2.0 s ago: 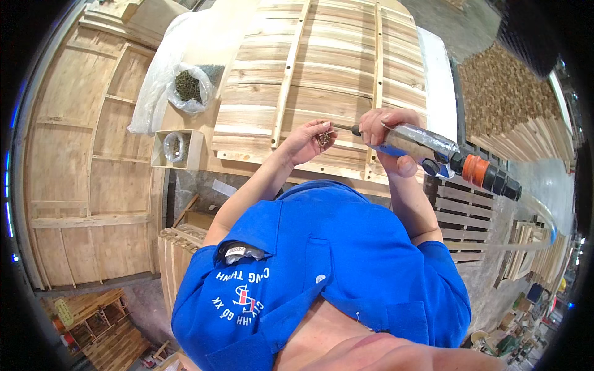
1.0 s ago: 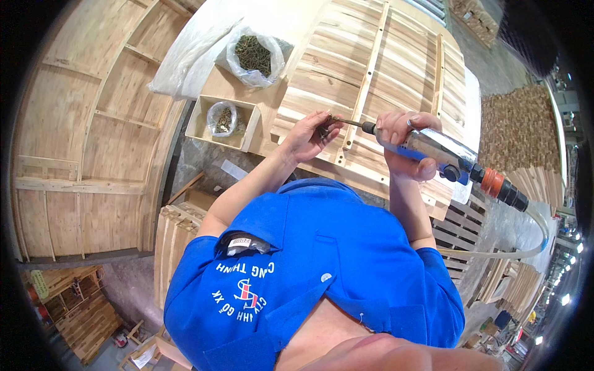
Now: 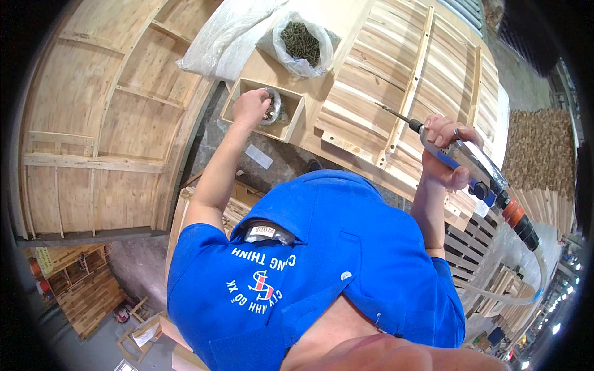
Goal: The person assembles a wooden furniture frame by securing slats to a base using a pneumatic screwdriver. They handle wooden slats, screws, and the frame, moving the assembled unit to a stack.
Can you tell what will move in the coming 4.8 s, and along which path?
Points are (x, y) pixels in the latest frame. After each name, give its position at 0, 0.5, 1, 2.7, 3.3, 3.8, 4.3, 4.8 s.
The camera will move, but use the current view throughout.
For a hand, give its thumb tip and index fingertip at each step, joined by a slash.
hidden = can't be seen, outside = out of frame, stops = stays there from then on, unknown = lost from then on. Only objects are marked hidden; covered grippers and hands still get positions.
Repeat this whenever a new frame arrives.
silver and blue pneumatic screwdriver with orange collar: (473, 170) (484, 173) (491, 174) (481, 171) (481, 164) (486, 171) stops
left hand: (272, 102)/(269, 98) (271, 101)/(268, 100) (266, 99)/(266, 96) (397, 132)/(398, 128) (384, 126)/(384, 128) (385, 139)/(384, 137) (382, 137)/(381, 135) (387, 132)/(387, 132)
right hand: (464, 182)/(463, 130) (473, 179)/(473, 134) (475, 173)/(476, 136) (459, 162)/(461, 134) (461, 156)/(461, 130) (470, 162)/(469, 136) stops

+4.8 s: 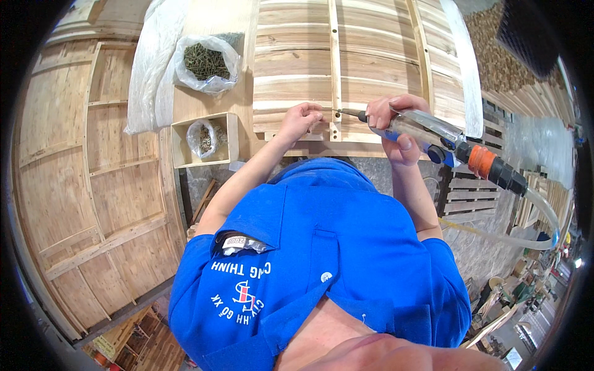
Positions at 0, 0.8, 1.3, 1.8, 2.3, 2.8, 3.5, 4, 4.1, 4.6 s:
silver and blue pneumatic screwdriver with orange collar: (434, 138) (410, 135) (394, 104) (363, 91) (364, 87) (367, 93) (362, 115) (355, 149) (354, 151) (399, 179)
handful of brass-colored screws: hidden hidden hidden hidden hidden (299, 105) (282, 122) (275, 132) (278, 138) hidden
left hand: (320, 115)/(322, 113) (327, 120)/(332, 113) (338, 129)/(343, 112) (339, 97)/(324, 68) (339, 94)/(328, 70) (296, 90)/(299, 88) (278, 103)/(283, 105) (267, 109)/(274, 113) (269, 115)/(278, 121) (201, 141)/(204, 144)
right hand: (403, 140)/(393, 99) (374, 138)/(368, 100) (356, 109)/(358, 86) (331, 102)/(335, 88) (333, 99)/(335, 85) (336, 101)/(338, 84) unknown

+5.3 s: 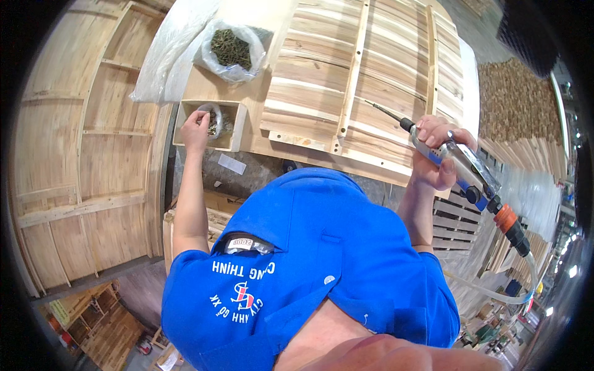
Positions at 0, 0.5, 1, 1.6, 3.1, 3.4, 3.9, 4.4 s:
silver and blue pneumatic screwdriver with orange collar: (471, 177) (515, 190) (530, 188) (523, 142) (485, 77) (517, 111) (524, 147) (502, 136)
handful of brass-colored screws: hidden hidden hidden hidden (420, 91) (425, 99) (422, 116) (366, 131)
left hand: (208, 113)/(207, 113) (224, 104)/(221, 102) (442, 115)/(442, 112) (456, 108)/(456, 104) (424, 82)/(424, 83) (428, 87)/(427, 87) (428, 101)/(430, 100) (379, 114)/(378, 119)
right hand: (449, 165)/(459, 129) (501, 182)/(508, 157) (520, 183)/(526, 163) (512, 132)/(511, 117) (472, 69)/(474, 64) (504, 100)/(503, 85) (513, 140)/(513, 115) (498, 136)/(488, 105)

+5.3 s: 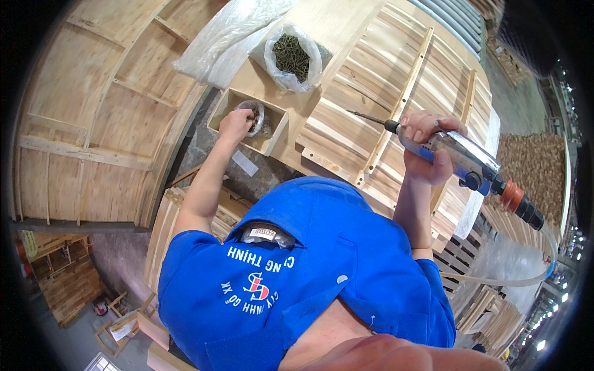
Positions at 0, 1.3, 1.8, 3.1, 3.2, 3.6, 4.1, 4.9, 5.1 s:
silver and blue pneumatic screwdriver with orange collar: (465, 164) (471, 121) (483, 130) (444, 71) (441, 69) (438, 71) (471, 110) (466, 185) (466, 196)
handful of brass-colored screws: hidden hidden hidden hidden (390, 97) (369, 94) (368, 98) (349, 122) (346, 126)
left hand: (252, 121)/(251, 118) (260, 99)/(258, 99) (375, 94)/(376, 92) (405, 92)/(407, 87) (399, 88)/(398, 87) (374, 87)/(373, 86) (375, 87)/(376, 86) (358, 106)/(363, 105) (353, 109)/(360, 107)
right hand: (443, 160)/(446, 119) (453, 119)/(451, 87) (464, 122)/(465, 97) (426, 63)/(430, 60) (423, 62)/(427, 59) (420, 64)/(425, 61) (451, 100)/(453, 82) (444, 172)/(453, 137) (443, 185)/(452, 147)

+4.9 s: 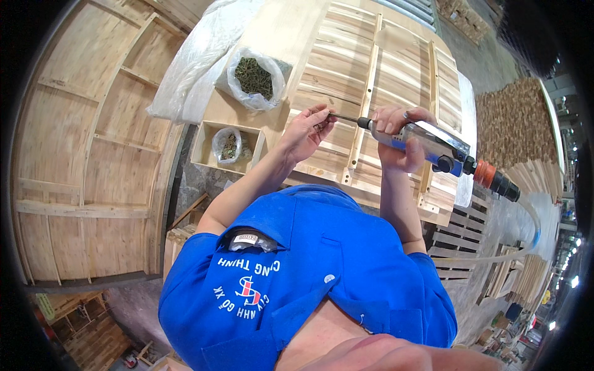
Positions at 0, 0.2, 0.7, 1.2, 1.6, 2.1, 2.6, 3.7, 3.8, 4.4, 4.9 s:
silver and blue pneumatic screwdriver with orange collar: (438, 150) (441, 160) (448, 177) (489, 173) (504, 162) (504, 135) (487, 100) (423, 26) (420, 24) (394, 2) (402, 8)
handful of brass-colored screws: (318, 127) (316, 131) (279, 156) hidden hidden hidden hidden (385, 45) (385, 45) (385, 65) (380, 71)
left hand: (322, 110)/(327, 107) (318, 114)/(325, 109) (284, 138)/(284, 144) (233, 146)/(229, 146) (243, 125)/(240, 127) (371, 89)/(372, 89) (377, 75)/(379, 79) (385, 34)/(386, 34) (384, 35)/(386, 35) (381, 54)/(385, 56) (383, 60)/(387, 62)
right hand: (413, 145)/(412, 109) (414, 157)/(412, 118) (427, 171)/(431, 130) (467, 167)/(468, 132) (487, 155)/(486, 125) (488, 129)/(486, 104) (472, 96)/(467, 77) (408, 17)/(410, 15) (406, 16)/(408, 14) (383, 2)/(383, 1) (388, 6)/(389, 4)

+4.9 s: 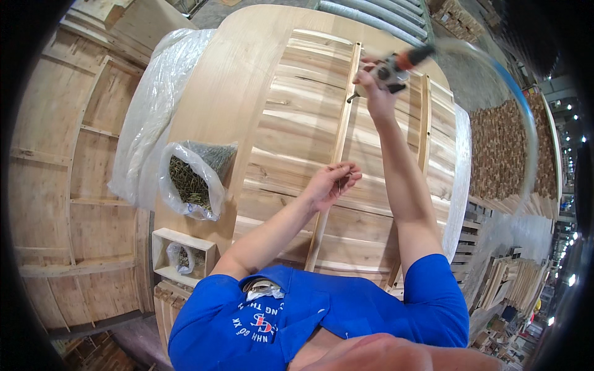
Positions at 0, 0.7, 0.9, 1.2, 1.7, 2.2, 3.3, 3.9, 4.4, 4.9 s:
silver and blue pneumatic screwdriver with orange collar: (386, 73) outside outside outside outside outside (470, 356) (476, 302) (464, 243) (436, 62)
handful of brass-colored screws: (340, 183) (299, 277) (286, 309) (263, 320) (203, 294) hidden hidden hidden hidden hidden
left hand: (346, 165)/(352, 165) (299, 262)/(311, 262) (279, 298)/(293, 299) (239, 306)/(264, 309) (190, 283)/(197, 285) (183, 277)/(179, 275) (178, 266)/(178, 263) (340, 186)/(342, 176) (341, 163)/(344, 154) (367, 90)/(369, 70)
right hand: (361, 71)/(364, 63) outside/(419, 369) outside outside outside outside (458, 359)/(476, 334) (457, 299)/(474, 264) (442, 237)/(451, 200) (411, 50)/(405, 45)

